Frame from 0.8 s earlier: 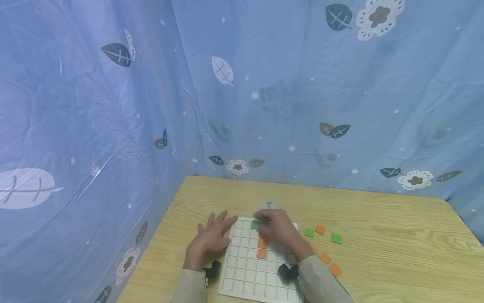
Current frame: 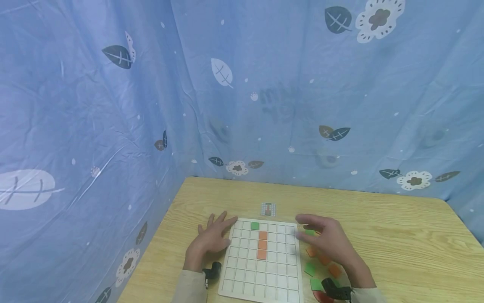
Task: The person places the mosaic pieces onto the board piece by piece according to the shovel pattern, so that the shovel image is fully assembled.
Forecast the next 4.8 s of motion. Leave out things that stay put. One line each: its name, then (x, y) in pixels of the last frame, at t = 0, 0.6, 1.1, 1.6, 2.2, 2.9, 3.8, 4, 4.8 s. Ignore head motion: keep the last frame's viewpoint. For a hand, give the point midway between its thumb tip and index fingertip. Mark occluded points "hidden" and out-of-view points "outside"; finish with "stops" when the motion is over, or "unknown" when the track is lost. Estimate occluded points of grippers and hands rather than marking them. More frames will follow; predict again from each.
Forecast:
green square tile: (336, 239) (336, 239) (336, 239) (336, 239) (336, 239) (336, 239) (336, 234) (332, 231) (305, 224)
right hand: (298, 227) (337, 222) (346, 224) (341, 232) (339, 239) (339, 240) (339, 234) (336, 231) (309, 223)

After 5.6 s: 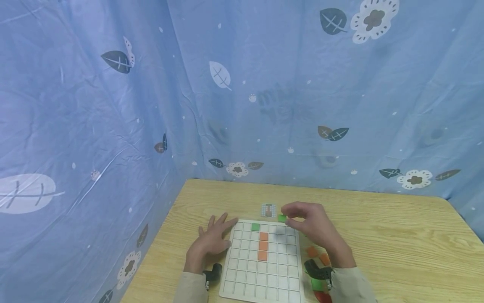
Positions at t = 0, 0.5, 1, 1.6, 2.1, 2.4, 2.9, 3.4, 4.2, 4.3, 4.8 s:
green square tile: (282, 218) (271, 219) (265, 224) (264, 227) stops
right hand: (285, 219) (272, 220) (267, 225) (265, 228) (265, 228) (266, 227) (284, 225) (313, 225) (330, 226) (329, 227) (324, 231)

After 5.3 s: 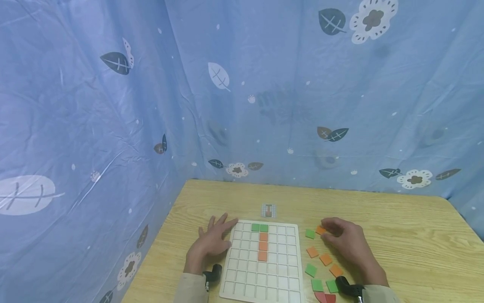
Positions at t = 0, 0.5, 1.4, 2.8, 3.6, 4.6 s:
orange square tile: (321, 230) (320, 230) (312, 227) (265, 260) (261, 267) (262, 267)
right hand: (324, 230) (324, 231) (316, 229) (268, 261) (261, 268) (264, 265)

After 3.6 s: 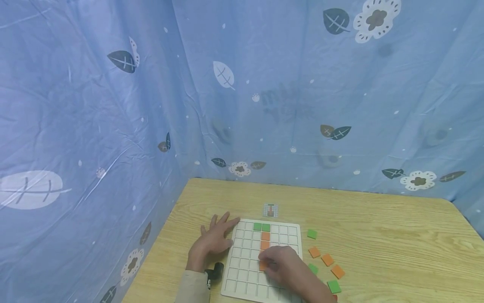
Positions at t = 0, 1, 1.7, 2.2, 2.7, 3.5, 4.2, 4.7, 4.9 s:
orange square tile: (337, 271) (337, 271) (337, 271) (337, 271) (337, 271) (338, 273) (335, 265) (316, 261) (308, 261)
right hand: (263, 267) (266, 263) (325, 261) (338, 268) (340, 273) (341, 275) (339, 267) (320, 263) (312, 262)

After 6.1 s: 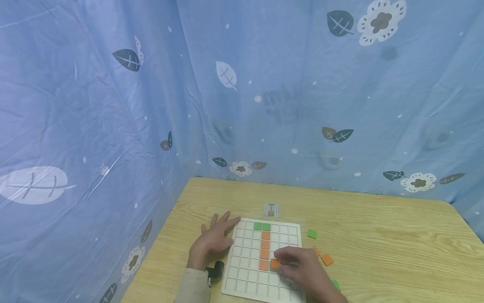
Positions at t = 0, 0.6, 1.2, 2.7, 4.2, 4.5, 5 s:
right hand: (277, 266) (276, 267) (275, 266) (319, 246) (328, 261) (329, 261) (328, 254)

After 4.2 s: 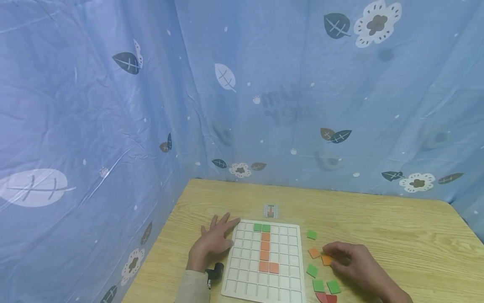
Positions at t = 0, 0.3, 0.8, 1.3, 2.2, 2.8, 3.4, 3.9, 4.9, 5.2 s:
orange square tile: (327, 260) (326, 259) (325, 254) (307, 252) (278, 251) (264, 256) (256, 263) stops
right hand: (328, 261) (329, 261) (327, 255) (309, 253) (281, 252) (268, 258) (255, 264) (253, 265) (267, 258) (281, 252)

